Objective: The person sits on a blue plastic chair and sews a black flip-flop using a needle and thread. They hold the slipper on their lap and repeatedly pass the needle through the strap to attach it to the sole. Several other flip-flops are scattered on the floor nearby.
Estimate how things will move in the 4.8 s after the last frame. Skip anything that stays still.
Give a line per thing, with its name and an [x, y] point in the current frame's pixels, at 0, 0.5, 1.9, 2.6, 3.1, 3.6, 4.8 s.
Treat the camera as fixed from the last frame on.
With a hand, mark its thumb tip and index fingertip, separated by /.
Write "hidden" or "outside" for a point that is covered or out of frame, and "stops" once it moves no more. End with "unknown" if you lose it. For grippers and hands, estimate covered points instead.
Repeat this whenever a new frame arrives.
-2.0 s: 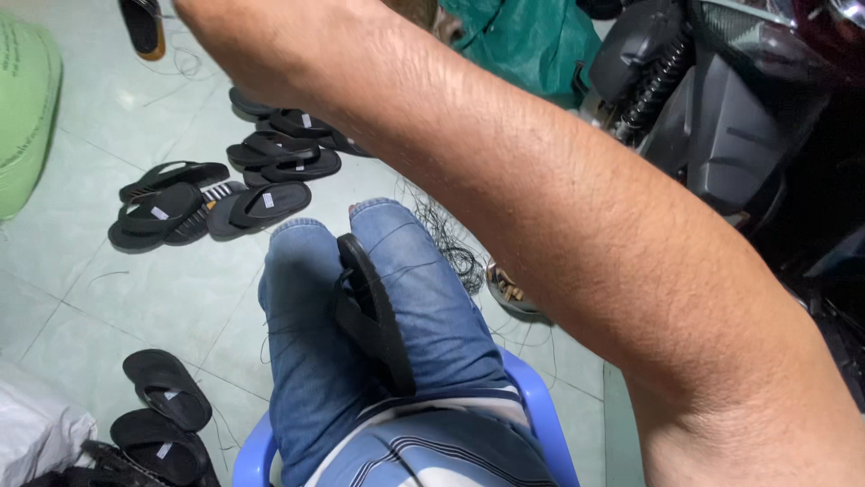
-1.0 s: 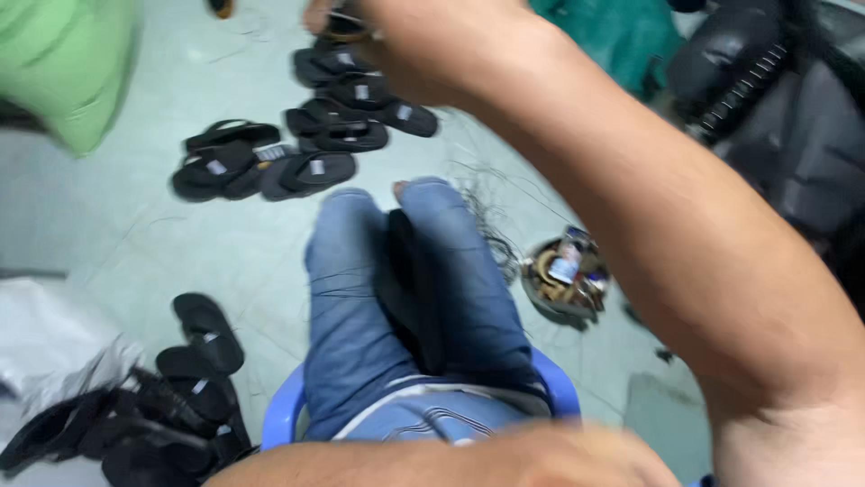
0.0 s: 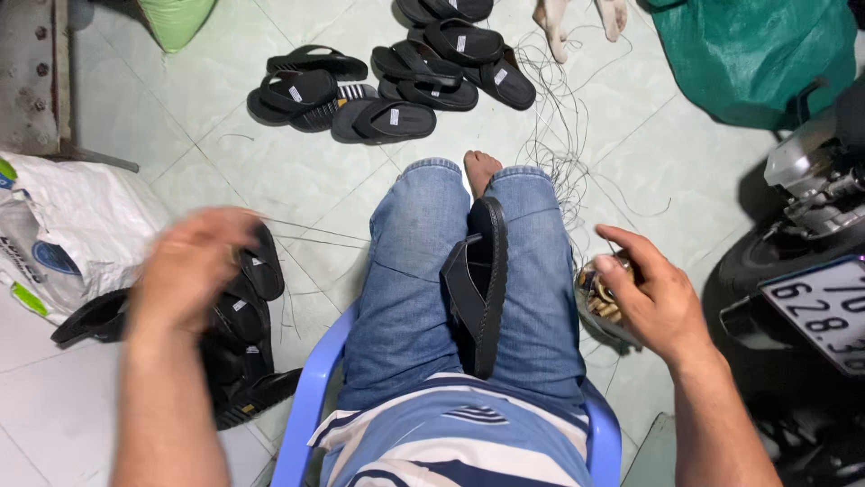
brass-handled sewing awl: [620, 258] [509, 264] [510, 258] [508, 258] [509, 258] [507, 256] [543, 274]
black sewing thread: [322, 231] [524, 217] [535, 207] [491, 269] [495, 260] [493, 257] [517, 261]
left hand: [233, 248]/[246, 229] [490, 296]/[478, 257] [500, 269]/[500, 263] [461, 299]/[452, 297] [479, 261]/[482, 237] [481, 258]/[486, 240] [488, 273]/[498, 230]
right hand: [601, 261]/[599, 232] [542, 291]/[514, 263] [537, 274]/[518, 251] [533, 278]/[515, 266] [529, 276]/[514, 259] [523, 275]/[515, 260] [510, 275]/[514, 268]

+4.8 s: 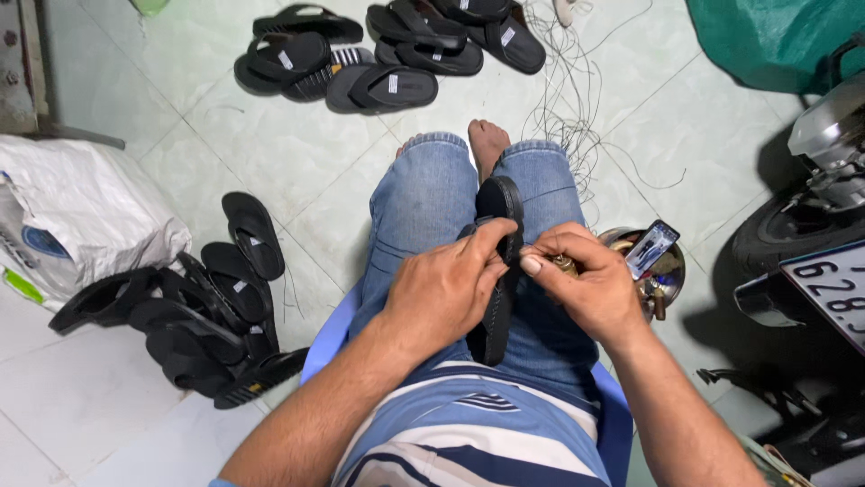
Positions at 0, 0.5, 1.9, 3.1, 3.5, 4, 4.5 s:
black flip-flop: [497, 271] [494, 272] [511, 277] [514, 275] [517, 273] [518, 272] [528, 277]
brass-handled sewing awl: [558, 264] hidden [578, 268] [540, 244] hidden hidden hidden
black sewing thread: [530, 250] [489, 258] [572, 219] [571, 197] [571, 197] [571, 197] [589, 198]
left hand: [500, 265]/[511, 218] [477, 281]/[480, 234] [522, 257]/[518, 238] [525, 258]/[516, 238] [529, 257]/[530, 251] [535, 255]/[535, 250] [542, 263]/[553, 249]
right hand: [522, 264]/[527, 256] [521, 268]/[504, 253] [551, 258]/[540, 248] [575, 271]/[549, 252] [583, 267]/[552, 248] [562, 258]/[552, 242] [565, 262]/[548, 248]

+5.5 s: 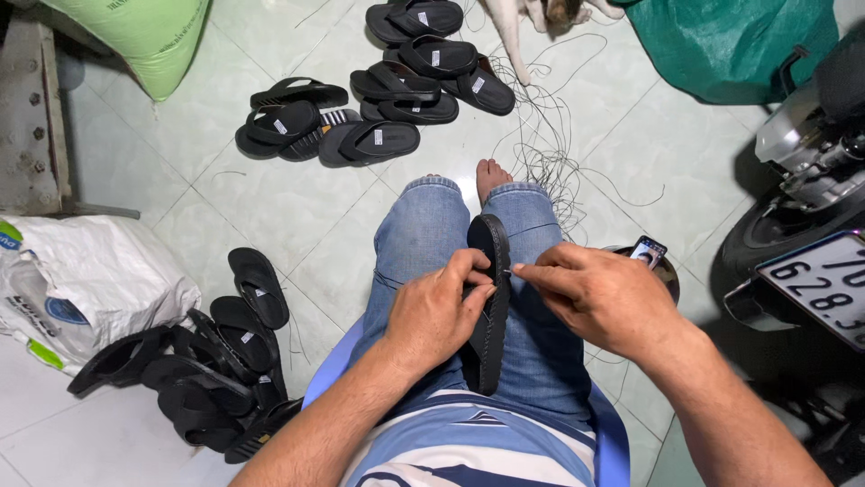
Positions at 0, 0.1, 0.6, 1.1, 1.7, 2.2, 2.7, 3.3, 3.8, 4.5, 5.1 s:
brass-handled sewing awl: [512, 271] [509, 270] hidden hidden [587, 276] [684, 244] [781, 212] [553, 271] [558, 276] [504, 266] [504, 263]
black sewing thread: [532, 229] [529, 228] [527, 222] [526, 224] [531, 242] [532, 240] [645, 213] [530, 231] [524, 226] [523, 227] [530, 222]
left hand: [488, 292]/[485, 265] [490, 292]/[483, 269] [501, 283]/[493, 273] [473, 272]/[481, 256] [484, 271]/[487, 245] [469, 289]/[468, 253] [448, 298]/[447, 302] [475, 278]/[464, 247] [483, 286]/[490, 247] [464, 277]/[471, 257] [506, 275]/[504, 268]
right hand: [543, 293]/[521, 278] [539, 291]/[517, 277] [529, 282]/[517, 269] [523, 284]/[510, 272] [556, 285]/[549, 250] [509, 288]/[496, 278] [779, 146]/[781, 151] [520, 268]/[514, 260] [523, 285]/[525, 286] [543, 286]/[516, 268] [537, 275]/[522, 264]

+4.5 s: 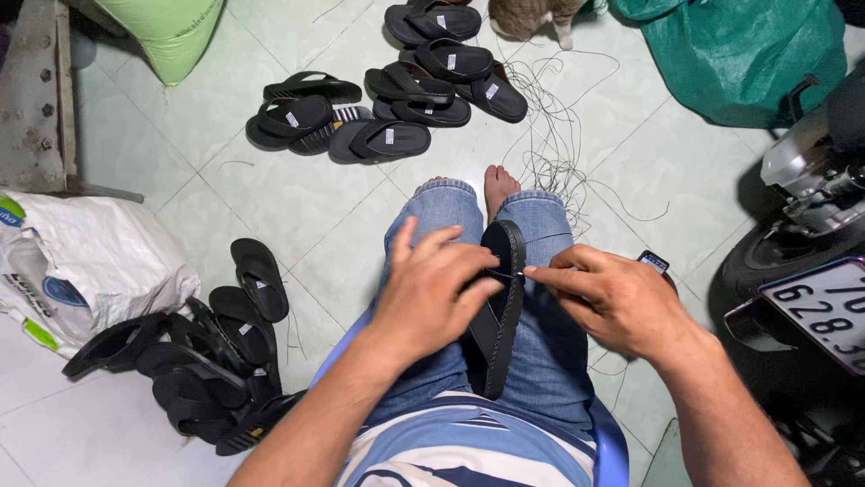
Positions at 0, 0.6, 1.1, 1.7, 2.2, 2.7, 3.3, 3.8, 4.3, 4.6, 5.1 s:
brass-handled sewing awl: [522, 275] [522, 272] [523, 270] [527, 269] [558, 274] [592, 279] [751, 221] [558, 272] [573, 273] [576, 268] [524, 269]
black sewing thread: [545, 238] [549, 233] [549, 236] [556, 235] [558, 237] [544, 278] [601, 233] [546, 257] [554, 240] stops
left hand: [483, 284]/[491, 264] [521, 284]/[520, 277] [508, 287]/[505, 284] [507, 272]/[513, 249] [510, 280]/[532, 257] [506, 291]/[527, 242] [486, 268]/[481, 255] [503, 312]/[512, 319] [493, 277]/[506, 262] [516, 293]/[523, 271] [481, 270]/[494, 251]
right hand: [560, 297]/[534, 278] [553, 286]/[539, 274] [547, 293]/[531, 279] [545, 289]/[533, 274] [568, 306]/[545, 280] [562, 286]/[560, 283] [760, 166]/[774, 195] [533, 272]/[529, 264] [535, 276]/[533, 271] [552, 271]/[542, 249] [560, 290]/[536, 270]

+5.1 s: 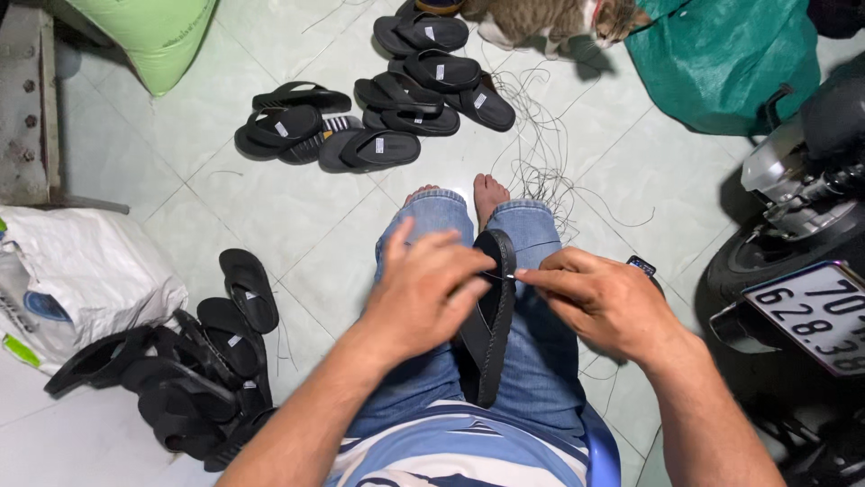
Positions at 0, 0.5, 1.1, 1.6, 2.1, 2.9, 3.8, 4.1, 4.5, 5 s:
brass-handled sewing awl: [512, 276] [514, 273] [517, 270] [521, 270] [582, 280] hidden [557, 276] [567, 272] [568, 286] [575, 214]
black sewing thread: [535, 245] [538, 243] [542, 241] [549, 242] [534, 273] [552, 243] [541, 248] stops
left hand: [469, 278]/[482, 259] [513, 285]/[511, 277] [477, 285]/[472, 286] [495, 275]/[509, 243] [501, 278]/[527, 249] [484, 298]/[490, 254] [495, 296]/[496, 303] [497, 281]/[496, 261] [505, 288]/[507, 250] [461, 254]/[470, 259]
right hand: [547, 296]/[524, 278] [551, 297]/[527, 278] [540, 293]/[524, 275] [536, 289]/[524, 272] [551, 283]/[547, 272] [523, 297]/[509, 286] [525, 270]/[519, 263] [527, 273]/[522, 264] [534, 284]/[528, 276] [570, 228]/[554, 203]

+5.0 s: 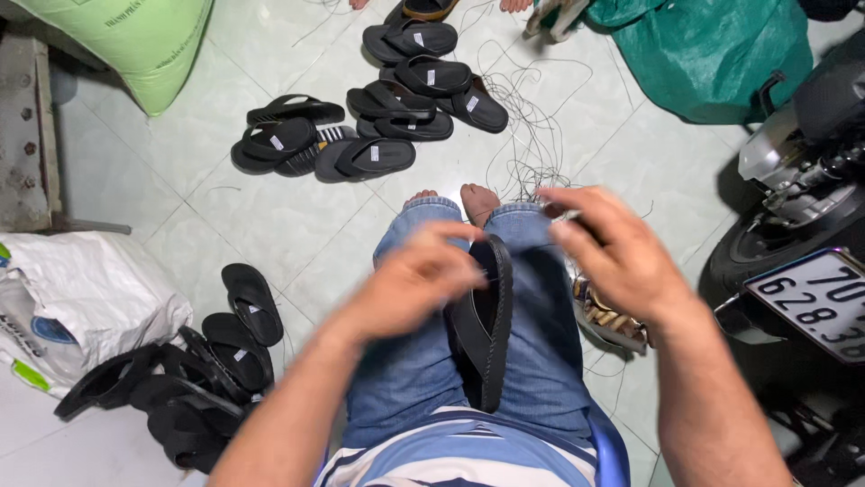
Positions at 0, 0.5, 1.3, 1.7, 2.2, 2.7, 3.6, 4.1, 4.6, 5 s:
brass-handled sewing awl: [565, 219] [511, 272] [512, 271] [512, 270] [536, 276] [560, 282] [587, 254] [556, 276] [554, 236] [512, 269]
black sewing thread: [533, 252] [529, 250] [531, 248] [532, 246] [536, 244] [533, 248] [530, 255] [528, 258] [527, 245] [526, 233]
left hand: [454, 265]/[463, 269] [457, 278]/[456, 263] [506, 285]/[506, 278] [480, 291]/[480, 292] [498, 285]/[519, 256] [491, 293]/[510, 247] [484, 296]/[489, 286] [492, 294]/[494, 276] [481, 274]/[486, 260] [394, 258]/[402, 244]
right hand: [560, 233]/[544, 210] [550, 289]/[521, 272] [534, 280]/[517, 270] [534, 283]/[519, 275] [544, 293]/[526, 275] [528, 286]/[529, 283] [576, 247]/[566, 211] [522, 274]/[514, 267] [540, 253]/[528, 219] [546, 282]/[519, 268]

